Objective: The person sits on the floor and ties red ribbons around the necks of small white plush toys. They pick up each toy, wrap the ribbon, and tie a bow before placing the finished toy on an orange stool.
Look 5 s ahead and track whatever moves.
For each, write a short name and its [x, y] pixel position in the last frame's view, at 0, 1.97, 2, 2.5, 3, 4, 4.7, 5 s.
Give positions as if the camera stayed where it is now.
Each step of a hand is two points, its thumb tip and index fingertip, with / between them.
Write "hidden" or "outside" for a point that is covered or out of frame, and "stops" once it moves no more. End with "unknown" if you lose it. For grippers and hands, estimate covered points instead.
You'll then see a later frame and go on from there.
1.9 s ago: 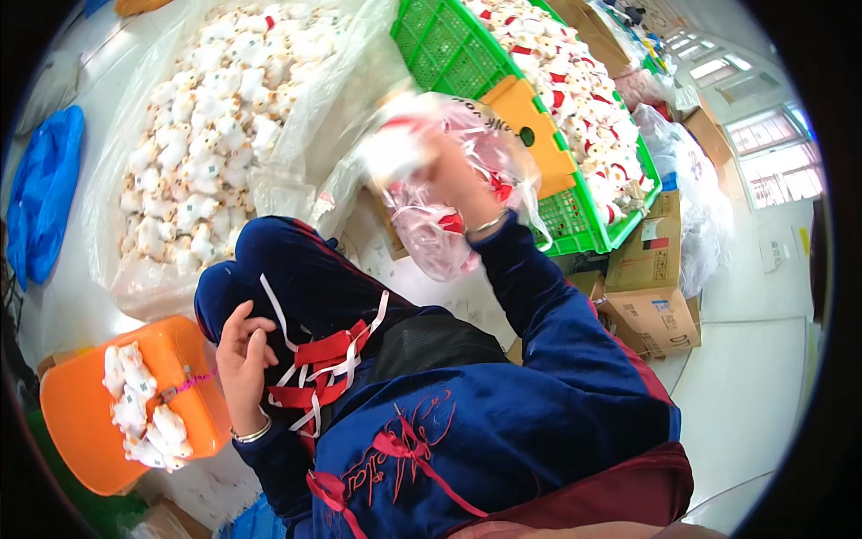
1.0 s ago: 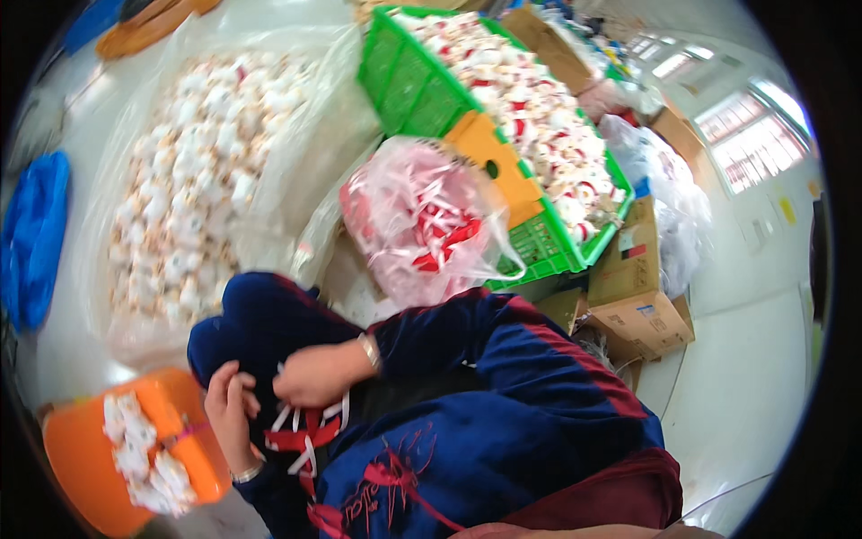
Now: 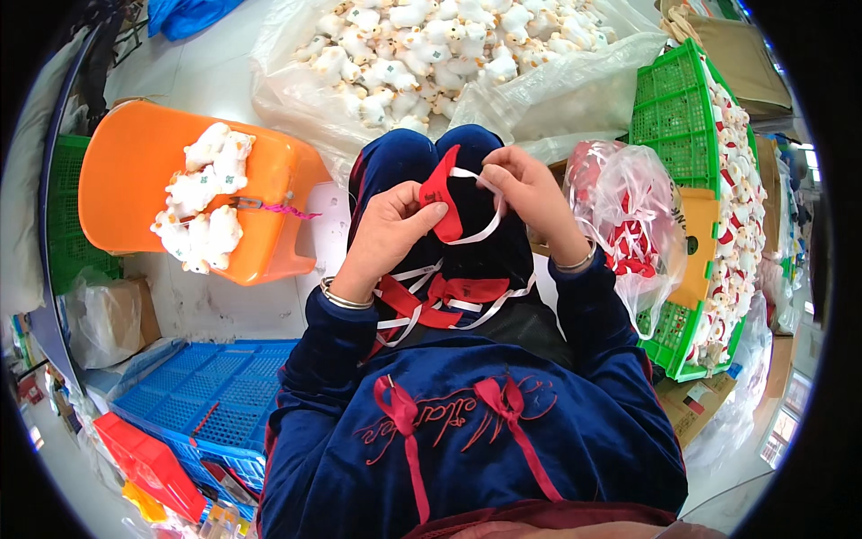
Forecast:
red cape with white ribbon ties: [442, 197] [517, 135] [521, 134] [494, 210] [463, 287] [451, 279] [495, 267] [492, 256]
small white plush toy: [175, 236] [143, 236] [137, 239] [489, 327] [498, 321] [493, 271] [465, 271] [464, 263]
left hand: [442, 208]/[443, 206] [152, 226]/[145, 223] [153, 223]/[146, 217] [478, 355]/[507, 307] [482, 323]/[487, 262] [446, 230]/[463, 259] [471, 282]/[464, 260] [468, 268]/[465, 247]
right hand: [491, 164]/[489, 161] [530, 140]/[521, 138] [534, 138]/[525, 135] [463, 292]/[461, 286] [500, 329]/[478, 297] [492, 280]/[481, 252] [480, 275]/[483, 266] [487, 261]/[487, 257]

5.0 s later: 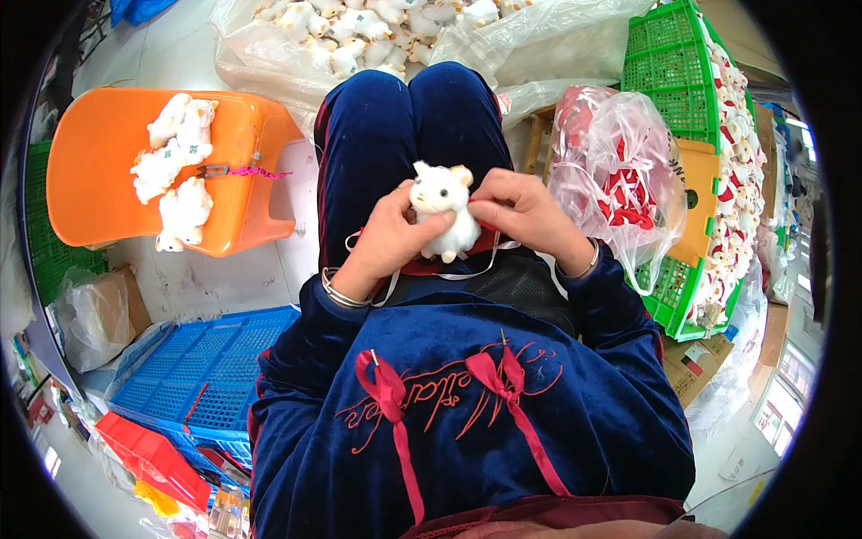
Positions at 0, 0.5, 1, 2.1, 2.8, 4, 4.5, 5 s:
red cape with white ribbon ties: [478, 205] [466, 153] [452, 146] [455, 146] [447, 141] [429, 125] [430, 124] [441, 128]
small white plush toy: [443, 210] [422, 170] [416, 152] [428, 148] stops
left hand: [452, 218]/[447, 196] [426, 175]/[424, 154] [431, 147]/[404, 147] [412, 159]/[392, 162] [412, 151]/[399, 148] [427, 137]/[430, 134] [429, 132]/[427, 130] [428, 137]/[418, 133]
right hand: [472, 210]/[473, 205] [477, 157]/[477, 148] [443, 151]/[447, 153] [446, 154]/[462, 149] [444, 148]/[450, 143] [428, 133]/[424, 128] [434, 121]/[424, 108] [446, 98]/[442, 104]

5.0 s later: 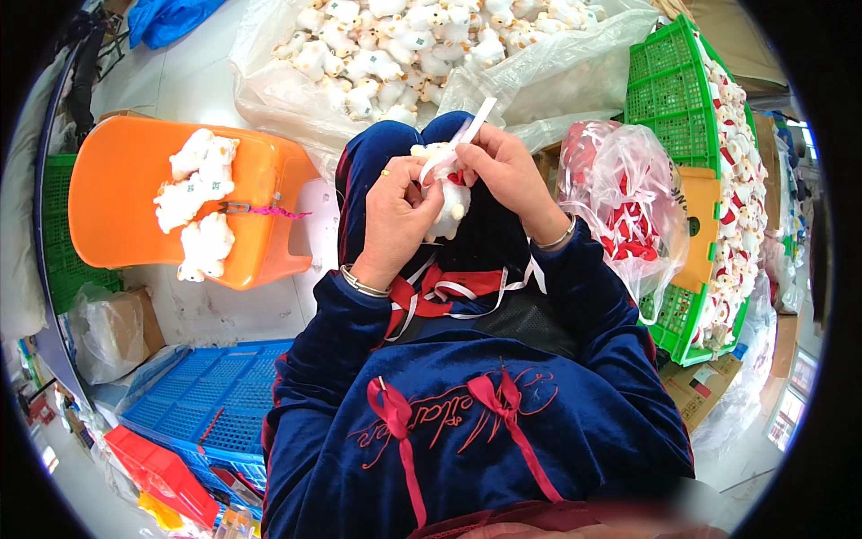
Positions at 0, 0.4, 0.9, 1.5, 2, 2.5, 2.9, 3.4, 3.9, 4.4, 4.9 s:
red cape with white ribbon ties: [453, 177] [452, 174] [444, 177] [445, 177] [445, 177] [456, 177] [443, 181] [444, 185] [430, 191] [442, 190] [448, 178]
left hand: [440, 185]/[431, 181] [435, 176]/[428, 173] [434, 173]/[435, 165] [432, 170]/[432, 164] [443, 182]/[443, 179] [438, 185]/[440, 176] [424, 188]/[422, 186] [434, 193]/[433, 184] [414, 205]/[417, 230] [442, 181]/[450, 202] [447, 188]/[444, 188]
right hand: [457, 147]/[453, 153] [452, 156]/[450, 161] [450, 187]/[452, 193] [454, 194]/[461, 191] [449, 177]/[445, 170] [467, 168]/[469, 169] [478, 131]/[483, 156] [440, 192]/[443, 177] [446, 193]/[448, 183] [445, 187]/[448, 178] [452, 181]/[450, 179]

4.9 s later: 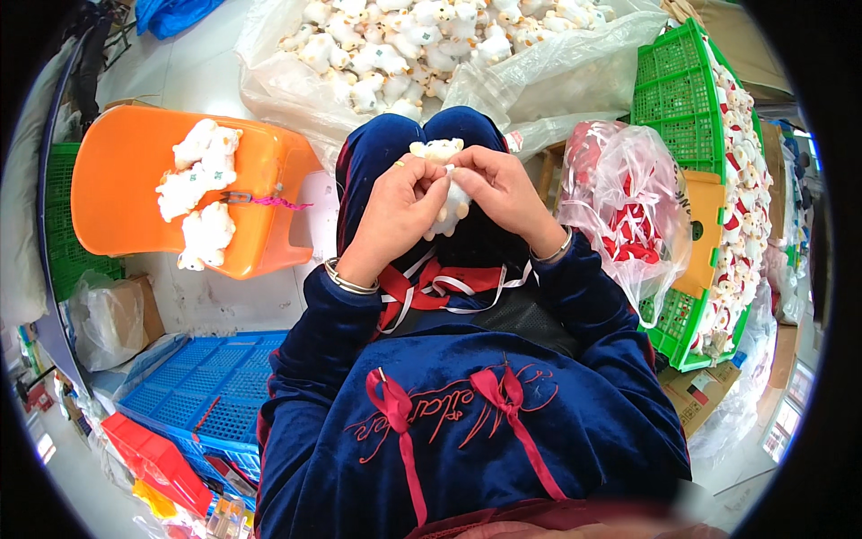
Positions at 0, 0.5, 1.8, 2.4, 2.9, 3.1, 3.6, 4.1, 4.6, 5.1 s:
red cape with white ribbon ties: [448, 172] [447, 174] [465, 175] [467, 176] [469, 177] [467, 175] [464, 178] [462, 181] hidden hidden
left hand: [447, 182]/[444, 183] [444, 180]/[440, 180] [457, 175]/[458, 173] [455, 189]/[454, 182] [456, 189]/[457, 181] [455, 189]/[458, 180] [453, 187]/[457, 177] [455, 186]/[457, 180] [458, 188]/[456, 185] [457, 174]/[454, 173]
right hand: [452, 176]/[451, 173] [455, 169]/[457, 173] [482, 176]/[486, 181] [455, 178]/[462, 170] [499, 147]/[494, 169] [478, 163]/[475, 178] [466, 180]/[466, 175] [463, 170]/[467, 167] [456, 162]/[464, 160] [456, 169]/[457, 166]

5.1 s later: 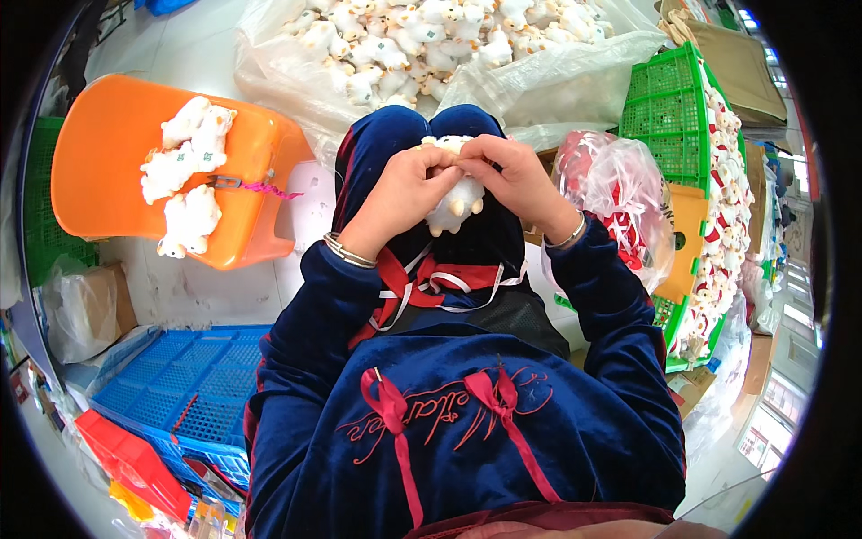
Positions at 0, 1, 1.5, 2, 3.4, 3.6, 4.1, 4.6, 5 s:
red cape with white ribbon ties: hidden hidden [453, 174] [455, 176] [468, 172] [465, 172] [447, 181] [447, 195] [457, 184]
left hand: [462, 171]/[458, 171] [457, 166]/[456, 171] [454, 169]/[453, 174] [455, 171]/[452, 172] [450, 187]/[443, 180] [447, 196]/[440, 194] [418, 181]/[412, 158] [427, 170]/[419, 197] [444, 178]/[438, 189]
right hand: [463, 166]/[464, 163] [464, 168]/[469, 166] [464, 180]/[465, 170] [464, 181]/[465, 172] [473, 214]/[478, 204] [475, 193]/[473, 184] [457, 194]/[463, 176] [457, 210]/[464, 197] [466, 199]/[471, 192]

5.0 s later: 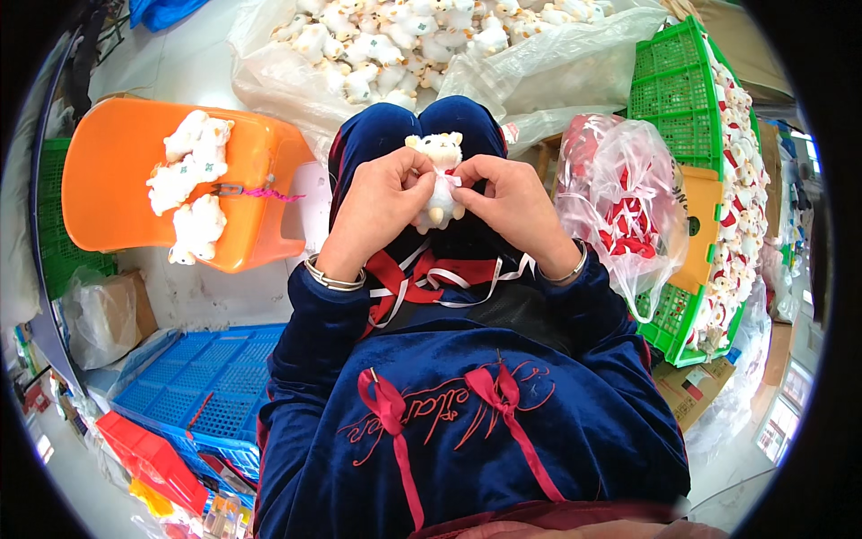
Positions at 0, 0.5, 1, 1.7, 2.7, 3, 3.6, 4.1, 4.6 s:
left hand: [433, 172]/[429, 183] [439, 166]/[437, 178] [441, 164]/[439, 179] [431, 164]/[437, 174] [452, 178]/[440, 185] [451, 177]/[438, 188] [458, 182]/[442, 184] [454, 179]/[445, 186] [437, 173]/[434, 185]
right hand: [457, 192]/[463, 184] [466, 175]/[466, 176] [458, 181]/[458, 182] [463, 170]/[465, 176] [460, 190]/[464, 193] [462, 200]/[470, 198] [466, 188]/[464, 185] [465, 172]/[465, 178] [462, 168]/[462, 177]

